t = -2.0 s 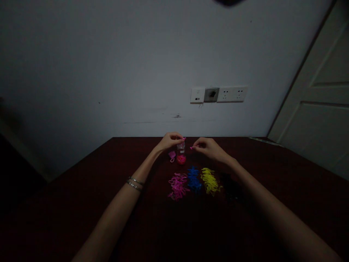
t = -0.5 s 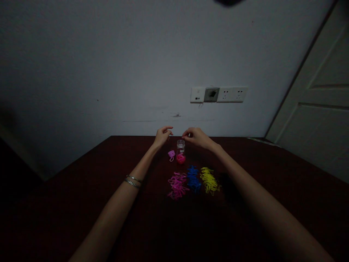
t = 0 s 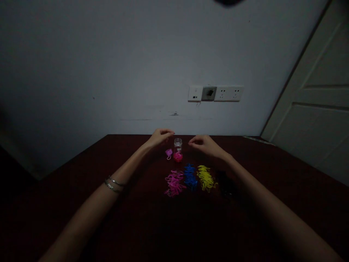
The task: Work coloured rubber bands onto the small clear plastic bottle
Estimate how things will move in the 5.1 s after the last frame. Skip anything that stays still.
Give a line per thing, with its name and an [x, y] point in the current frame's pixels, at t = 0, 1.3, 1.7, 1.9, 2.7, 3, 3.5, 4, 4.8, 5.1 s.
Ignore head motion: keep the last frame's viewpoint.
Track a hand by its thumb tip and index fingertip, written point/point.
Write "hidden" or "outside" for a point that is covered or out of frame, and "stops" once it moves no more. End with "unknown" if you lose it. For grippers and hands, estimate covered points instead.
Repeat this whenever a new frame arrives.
pink rubber band: hidden [170, 178] [171, 159] [174, 144] [180, 136] [179, 139] hidden hidden hidden hidden
pale pink rubber band: hidden hidden [164, 167] [161, 177] stops
pink rubber band: hidden hidden hidden hidden hidden hidden hidden [172, 174] [172, 142] [175, 136]
left hand: [173, 135]/[174, 135] [167, 182]/[170, 183] [169, 162]/[171, 162] [172, 146]/[174, 146] [178, 137]/[180, 137] [178, 139]/[179, 139] [176, 135]/[177, 136] [169, 137]/[170, 137] stops
right hand: [191, 145]/[189, 146] [189, 167]/[185, 168] [189, 167]/[185, 168] [190, 166]/[185, 168] [190, 167]/[186, 168] [190, 167]/[186, 169] [184, 173]/[180, 170] [176, 183]/[173, 179] [177, 144]/[174, 145] [180, 137]/[178, 137]

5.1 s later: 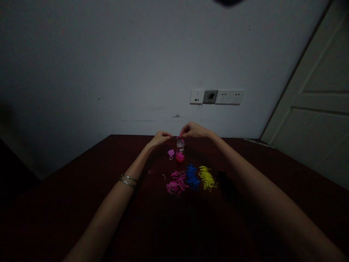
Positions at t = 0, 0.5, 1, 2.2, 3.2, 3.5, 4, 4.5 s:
pink rubber band: [151, 172] [151, 172] [151, 172] [152, 172] [180, 138] hidden hidden hidden
pink rubber band: hidden hidden hidden hidden [175, 180] [177, 169] [186, 129] [181, 135]
left hand: [171, 139]/[173, 139] [172, 140]/[174, 139] [171, 140]/[173, 140] [149, 172]/[152, 173] [178, 138]/[180, 138] [176, 130]/[177, 131] [176, 132]/[176, 133] [175, 134]/[175, 135]
right hand: [183, 138]/[181, 138] [183, 139]/[180, 140] [182, 143]/[179, 144] [178, 183]/[177, 185] [178, 181]/[175, 184] [179, 170]/[177, 171] [185, 129]/[185, 130] [181, 134]/[180, 134]

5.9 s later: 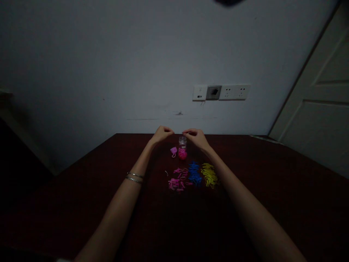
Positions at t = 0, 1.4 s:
left hand: [173, 134]/[174, 136] [170, 186]/[171, 184]
right hand: [184, 134]/[182, 134] [186, 180]/[180, 182]

